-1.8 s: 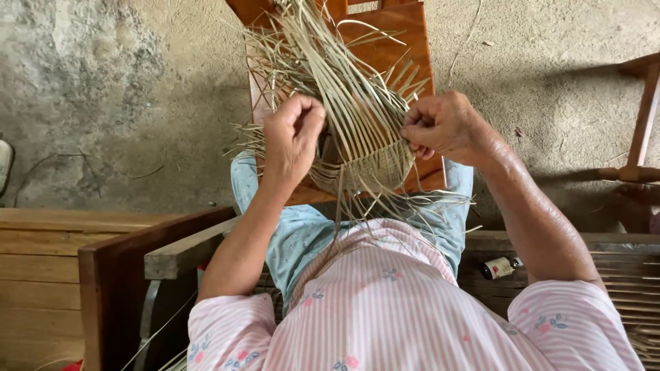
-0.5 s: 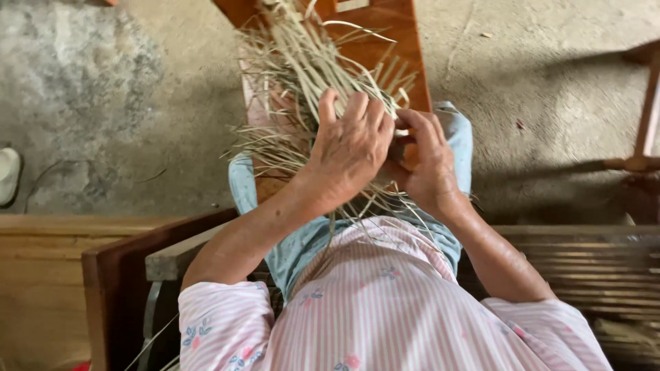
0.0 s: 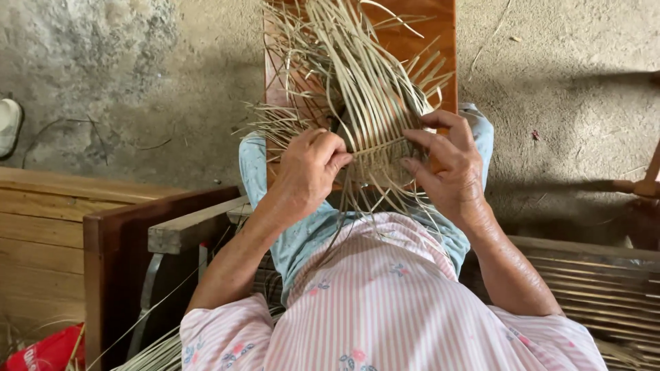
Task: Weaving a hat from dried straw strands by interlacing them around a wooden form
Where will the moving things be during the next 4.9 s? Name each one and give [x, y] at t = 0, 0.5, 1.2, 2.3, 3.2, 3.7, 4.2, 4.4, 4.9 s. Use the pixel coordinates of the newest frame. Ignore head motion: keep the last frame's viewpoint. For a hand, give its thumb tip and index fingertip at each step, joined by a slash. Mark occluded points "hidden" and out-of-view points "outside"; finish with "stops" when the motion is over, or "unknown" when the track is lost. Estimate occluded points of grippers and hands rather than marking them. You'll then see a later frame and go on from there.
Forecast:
left hand: [357, 160]/[343, 154] [350, 152]/[341, 154] [353, 153]/[345, 151] [355, 157]/[346, 139] [364, 159]/[347, 134] [365, 150]/[351, 132] [365, 153]/[351, 133] [363, 152]/[351, 133] [365, 154]/[357, 123]
right hand: [401, 158]/[407, 131] [428, 151]/[437, 130] [361, 173]/[357, 158] [345, 143]/[353, 127] [386, 156]/[366, 122] [372, 166]/[379, 145] [380, 156]/[376, 144] [366, 149]/[366, 144] [363, 147]/[363, 137]

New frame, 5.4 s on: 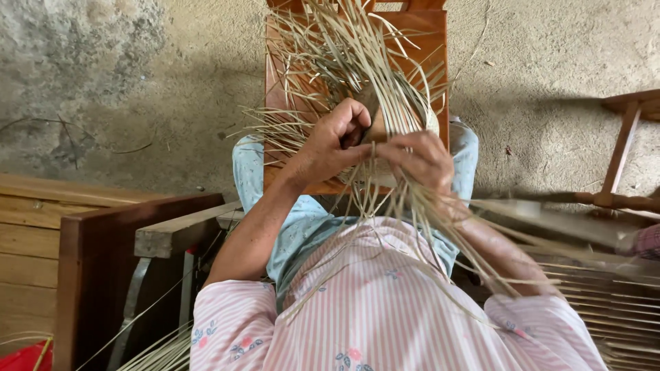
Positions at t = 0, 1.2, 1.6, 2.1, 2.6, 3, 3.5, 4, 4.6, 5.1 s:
left hand: [378, 151]/[370, 125] [392, 149]/[370, 120] [396, 152]/[376, 101] [403, 145]/[378, 101] [391, 151]/[392, 77] [404, 146]/[393, 97] [412, 148]/[400, 84] [408, 136]/[402, 99] [408, 138]/[391, 85] [408, 144]/[378, 86]
right hand: [386, 167]/[380, 150] [388, 124]/[395, 117] [386, 127]/[393, 116] [418, 145]/[422, 114] [405, 129]/[416, 96] [401, 139]/[410, 122] [418, 130]/[417, 124] [407, 153]/[411, 143] [414, 142]/[425, 131] [424, 142]/[435, 122]

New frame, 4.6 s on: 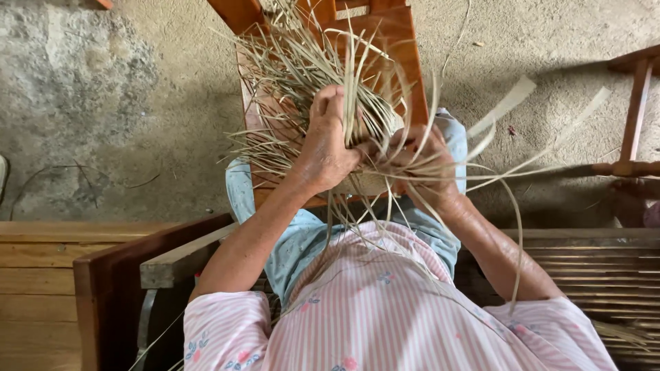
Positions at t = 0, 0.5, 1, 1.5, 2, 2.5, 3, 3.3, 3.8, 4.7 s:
left hand: [377, 147]/[351, 98] [374, 155]/[338, 102] [370, 152]/[372, 122] [359, 150]/[359, 122] [368, 140]/[369, 107] [367, 139]/[366, 113] [363, 134]/[369, 111] [380, 129]/[393, 96] [382, 106]/[382, 102] [322, 53]/[320, 51]
right hand: [384, 150]/[393, 138] [394, 149]/[402, 127] [409, 132]/[410, 127] [387, 146]/[388, 150] [395, 147]/[409, 141] [386, 152]/[390, 145] [390, 139]/[406, 142] [400, 122]/[398, 134] [378, 155]/[387, 136] [372, 212]/[367, 199]

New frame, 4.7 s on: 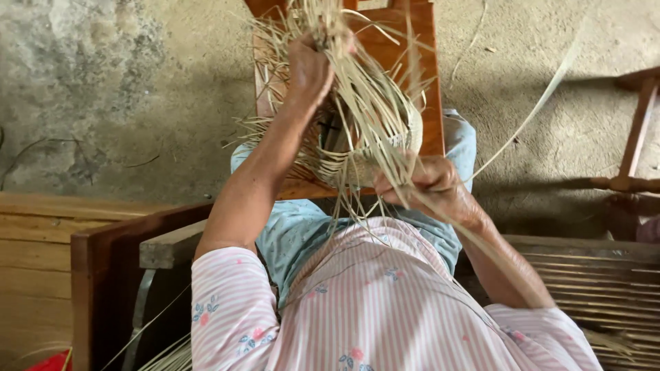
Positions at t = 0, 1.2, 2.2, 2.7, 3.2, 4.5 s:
partly woven straw hat on wooden form: [369, 136] [377, 127] [380, 129] [382, 131] [366, 135] [345, 139]
left hand: [345, 40]/[343, 39] [385, 156]/[384, 127] [370, 140]/[340, 144] [406, 129]/[390, 130] [346, 154]/[329, 157] [277, 131]/[264, 101]
right hand: [390, 201]/[387, 188] [416, 144]/[405, 123] [416, 125]/[418, 122] [416, 136]/[426, 106] [391, 153]/[396, 128] [375, 127]/[399, 62]

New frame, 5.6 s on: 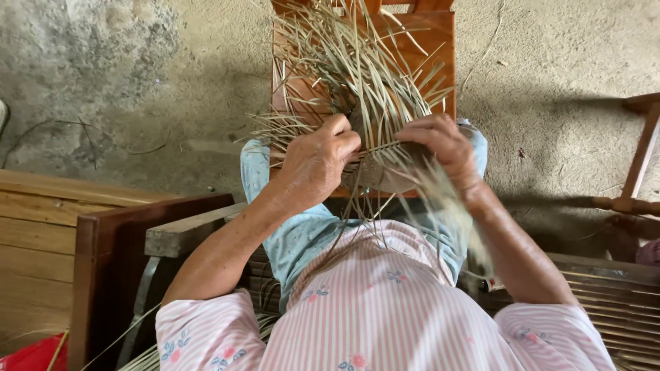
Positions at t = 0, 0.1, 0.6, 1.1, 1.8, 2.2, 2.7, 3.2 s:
left hand: [354, 156]/[351, 154] [356, 156]/[353, 157] [363, 153]/[360, 147] [360, 156]/[360, 123] [360, 155]/[357, 133] [367, 157]/[358, 134] [370, 152]/[363, 129] [375, 157]/[359, 140]
right hand: [397, 173]/[398, 136] [409, 165]/[404, 130] [374, 171]/[367, 158] [366, 137]/[369, 112] [356, 140]/[362, 121] [370, 149]/[365, 108] [401, 136]/[389, 130] [392, 153]/[393, 151]

